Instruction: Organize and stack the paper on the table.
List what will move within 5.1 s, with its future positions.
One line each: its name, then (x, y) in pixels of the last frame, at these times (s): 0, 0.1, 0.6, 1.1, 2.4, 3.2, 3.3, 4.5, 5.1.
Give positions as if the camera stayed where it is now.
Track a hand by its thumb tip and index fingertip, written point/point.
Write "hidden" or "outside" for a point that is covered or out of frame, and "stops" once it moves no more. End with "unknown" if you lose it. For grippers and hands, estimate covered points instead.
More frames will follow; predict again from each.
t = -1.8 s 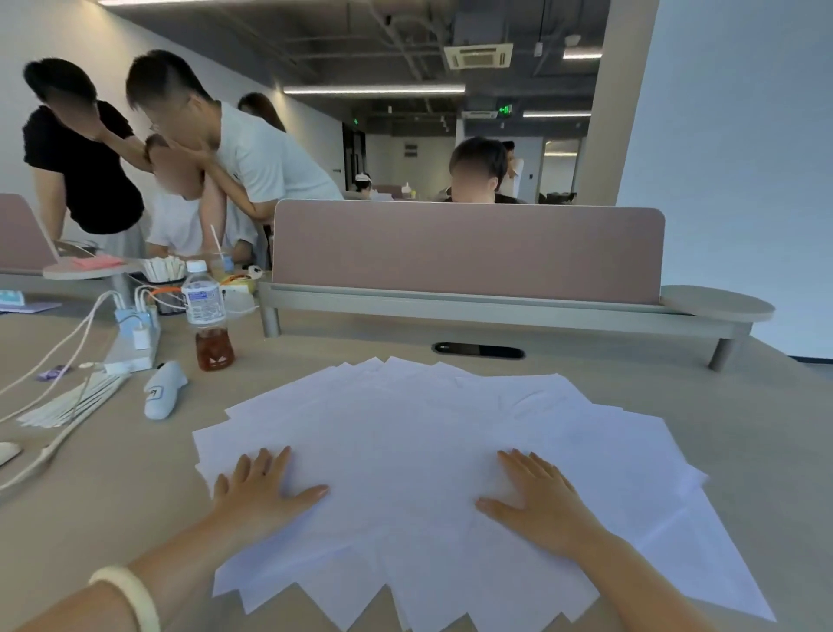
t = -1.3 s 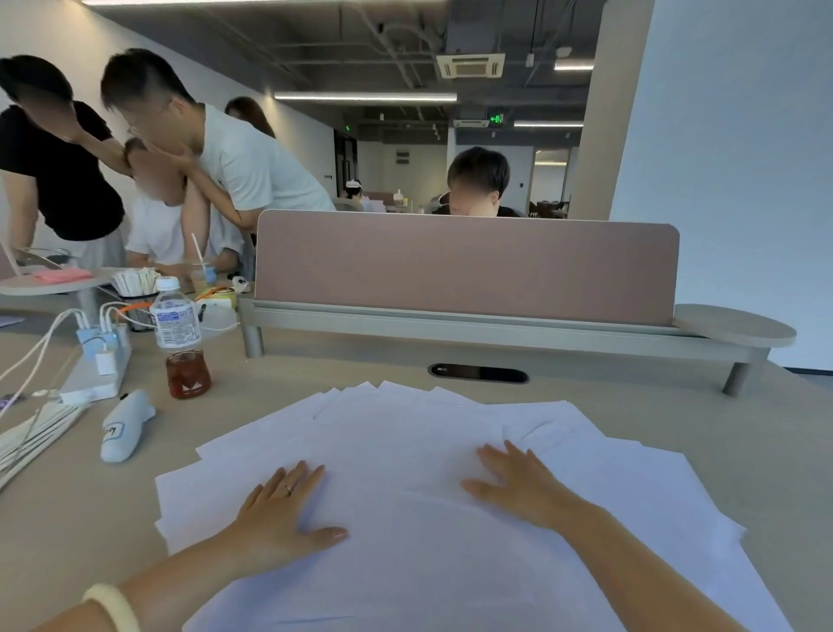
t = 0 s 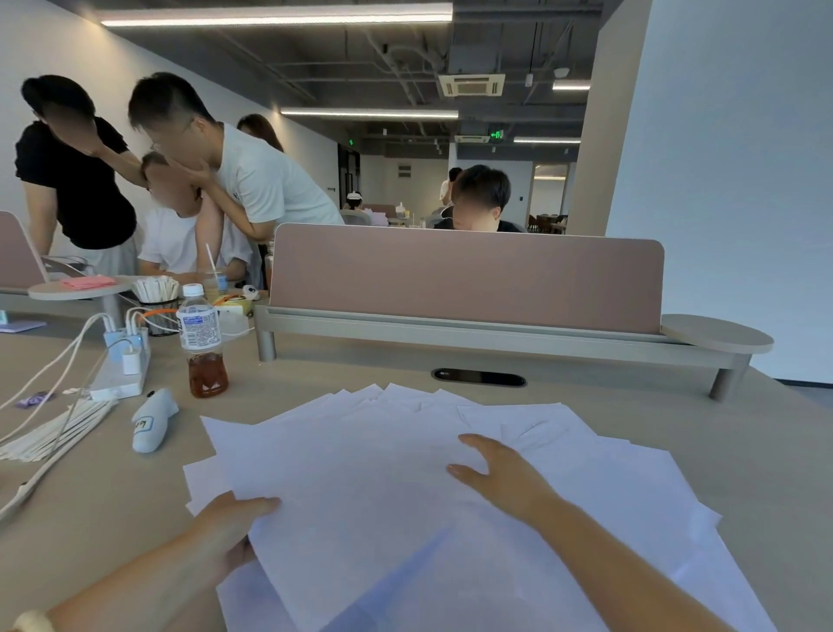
stack of white paper sheets: (358, 502) (357, 505) (380, 528) (395, 524) (427, 380) (424, 391) (428, 391) (457, 383) (776, 474)
left hand: (282, 511)/(289, 495) (285, 513)/(293, 499) (300, 523)/(310, 514) (312, 524)/(317, 504) (384, 374)/(376, 361) (382, 412)/(372, 390) (383, 411)/(371, 392) (394, 418)/(399, 434) (715, 478)/(718, 473)
right hand: (444, 466)/(453, 432) (450, 465)/(472, 422) (444, 475)/(456, 430) (487, 486)/(481, 470) (491, 402)/(485, 408) (480, 436)/(485, 422) (476, 435)/(482, 418) (533, 448)/(526, 446) outside

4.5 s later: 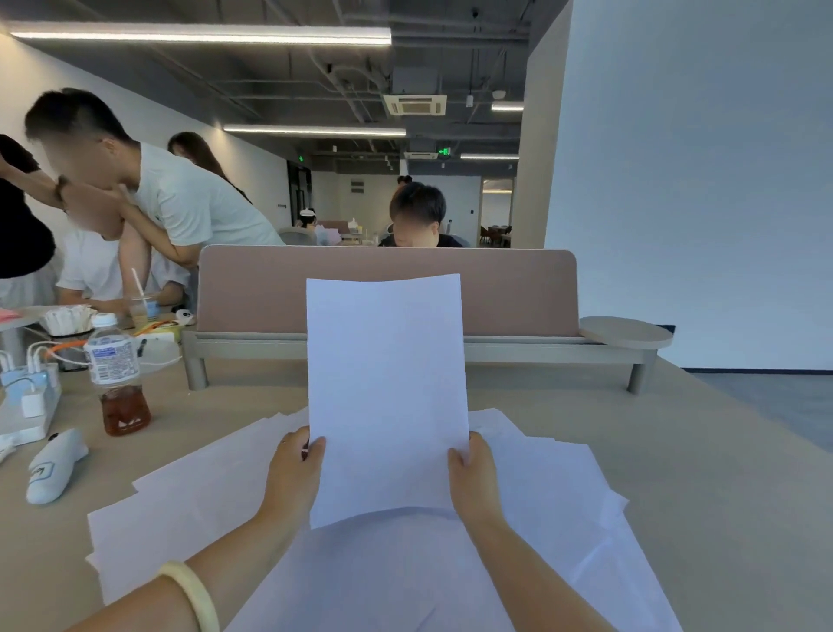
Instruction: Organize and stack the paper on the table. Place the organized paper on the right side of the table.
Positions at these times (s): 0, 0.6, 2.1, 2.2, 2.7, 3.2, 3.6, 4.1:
stack of white paper sheets: (387, 397) (675, 456) (699, 458) stops
left hand: (319, 439)/(326, 454) (622, 466)/(625, 461) (590, 408)/(567, 364) (533, 406)/(512, 361) (268, 495)/(233, 453) (272, 552)/(232, 496) (260, 468)/(235, 452) (287, 501)/(299, 476)
right hand: (457, 455)/(448, 454) (798, 484)/(772, 458) (675, 417)/(675, 389) (621, 416)/(622, 387) (426, 491)/(456, 449) (408, 506)/(440, 461) (403, 515)/(423, 477) (384, 523)/(403, 478)

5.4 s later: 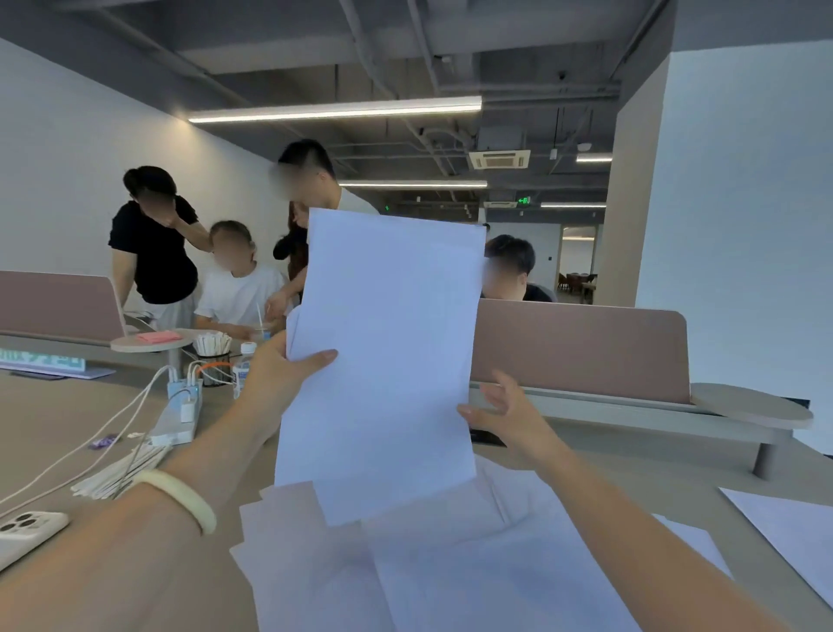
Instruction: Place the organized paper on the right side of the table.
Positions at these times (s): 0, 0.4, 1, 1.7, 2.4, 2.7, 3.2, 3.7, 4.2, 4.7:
stack of white paper sheets: (384, 365) (448, 413) (461, 451) (461, 455) (470, 445) (518, 431) (728, 476) outside outside outside
left hand: (334, 350)/(329, 332) (402, 388)/(392, 366) (413, 423)/(405, 403) (410, 460)/(403, 438) (411, 474)/(410, 461) (456, 458)/(458, 457) (636, 484)/(643, 490) (822, 574)/outside (816, 568)/(808, 543) (812, 578)/(792, 544)
right hand: (458, 404)/(491, 366) (491, 403)/(492, 392) (503, 438)/(505, 420) (513, 484)/(509, 468) (523, 505)/(518, 485) (582, 493)/(575, 488) outside/(824, 518) outside outside outside

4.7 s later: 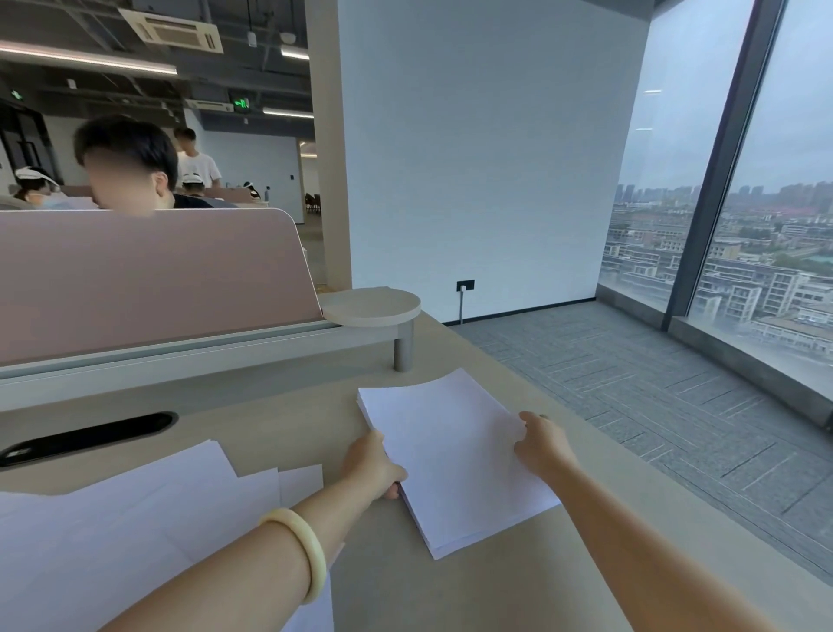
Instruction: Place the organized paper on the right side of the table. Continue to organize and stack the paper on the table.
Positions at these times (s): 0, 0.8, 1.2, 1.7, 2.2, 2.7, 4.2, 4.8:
left hand: (399, 473)/(389, 445) (406, 468)/(389, 446) (367, 424)/(338, 382) outside outside outside outside outside
right hand: (527, 443)/(524, 410) (518, 450)/(520, 406) (481, 427)/(483, 379) (192, 510)/(217, 440) outside/(180, 572) outside/(146, 543) outside outside

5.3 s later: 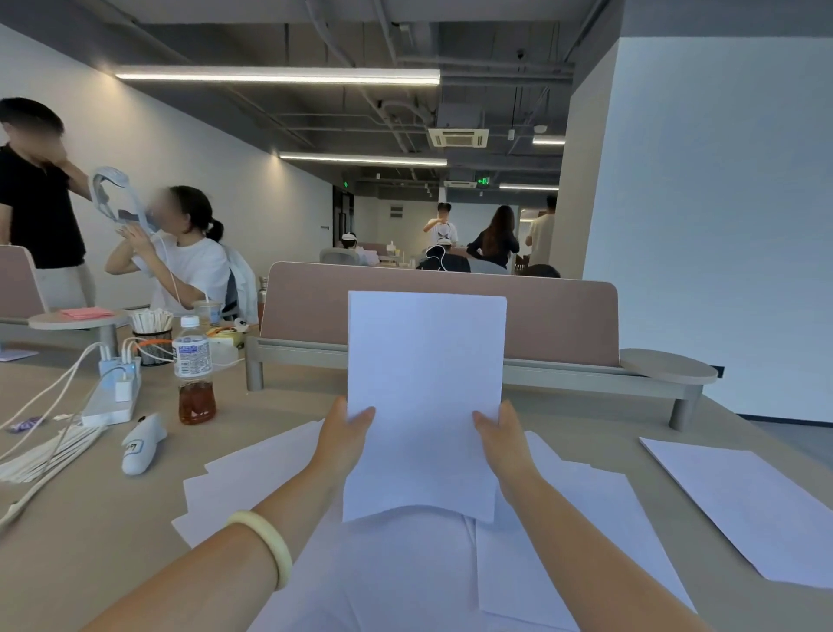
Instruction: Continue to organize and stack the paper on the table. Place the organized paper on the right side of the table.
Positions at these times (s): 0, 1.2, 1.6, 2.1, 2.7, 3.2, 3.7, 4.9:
stack of white paper sheets: (424, 404) (453, 393) (547, 387) (696, 427) (787, 518) (764, 519) (762, 520) (760, 510)
left hand: (372, 405)/(367, 394) (391, 426)/(388, 429) (474, 413)/(471, 418) (622, 437)/(632, 441) (721, 513)/(732, 509) (705, 505)/(698, 489) (715, 505)/(699, 495) (588, 417)/(563, 386)
right hand: (479, 415)/(478, 413) (515, 437)/(508, 430) (615, 432)/(621, 438) (814, 483)/(790, 470) outside outside outside (715, 455)/(709, 433)

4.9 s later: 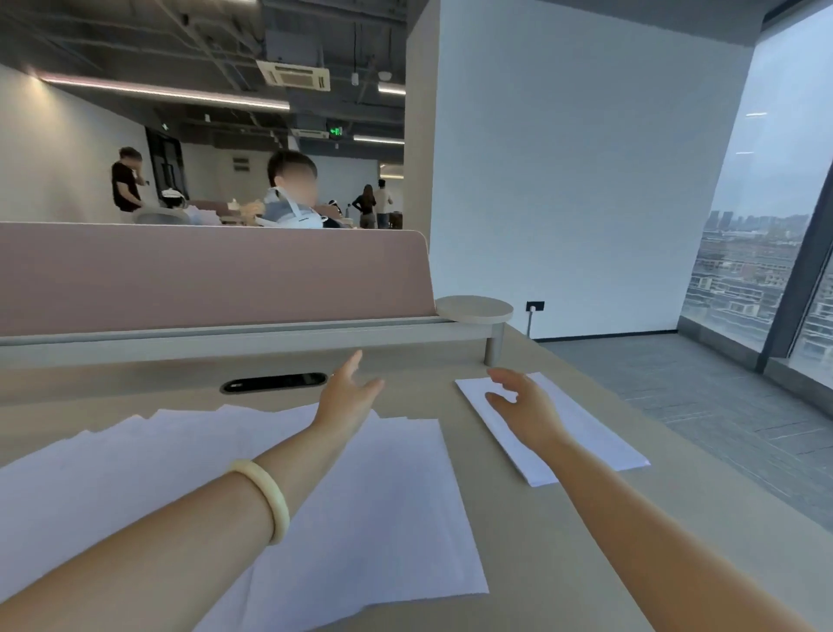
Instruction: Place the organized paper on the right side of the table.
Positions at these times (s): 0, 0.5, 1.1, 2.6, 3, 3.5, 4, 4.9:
stack of white paper sheets: hidden (353, 510) (358, 499) (342, 502) (300, 492) (201, 409) (167, 386) (177, 386)
left hand: (379, 376)/(358, 346) (105, 479)/(66, 458) (84, 526)/(56, 507) (272, 469)/(279, 473) (233, 485)/(242, 456) (123, 416)/(137, 398) (103, 408)/(95, 376) (95, 412)/(96, 388)
right hand: (490, 390)/(489, 369) (368, 458)/(399, 426) (352, 465)/(401, 443) (369, 460)/(413, 428) (357, 458)/(387, 435) (272, 406)/(288, 380) (235, 353)/(252, 334) (242, 398)/(246, 388)

